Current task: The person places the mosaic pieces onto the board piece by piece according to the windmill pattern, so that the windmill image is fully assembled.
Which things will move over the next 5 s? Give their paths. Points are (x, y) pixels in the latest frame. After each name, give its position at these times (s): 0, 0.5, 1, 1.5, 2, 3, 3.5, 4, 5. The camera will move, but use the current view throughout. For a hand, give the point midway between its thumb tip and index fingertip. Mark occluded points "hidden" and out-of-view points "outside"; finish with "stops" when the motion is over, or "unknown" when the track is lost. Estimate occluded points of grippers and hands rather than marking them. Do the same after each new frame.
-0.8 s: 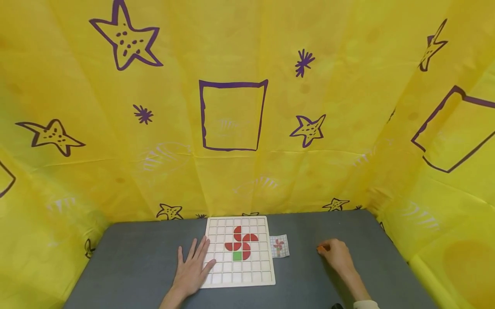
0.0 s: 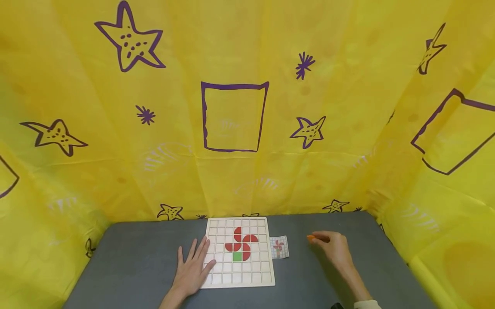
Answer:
orange square tile: (311, 238) (297, 242) (278, 249) (259, 258) (244, 265) (237, 267) stops
right hand: (310, 239) (296, 244) (276, 250) (257, 259) (241, 264) (235, 267) (240, 264) (272, 246) (326, 249)

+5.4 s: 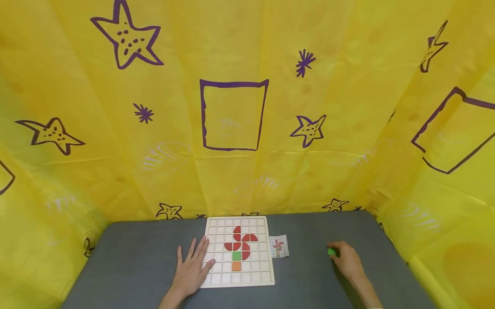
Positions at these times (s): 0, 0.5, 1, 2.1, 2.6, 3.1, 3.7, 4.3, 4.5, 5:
green square tile: (332, 251) (331, 252) (331, 255) (311, 255) (299, 256) (283, 254) (263, 258) (249, 269) (247, 270) (236, 277)
right hand: (328, 255) (329, 257) (329, 256) (311, 254) (297, 255) (281, 253) (260, 257) (247, 268) (244, 270) (234, 278)

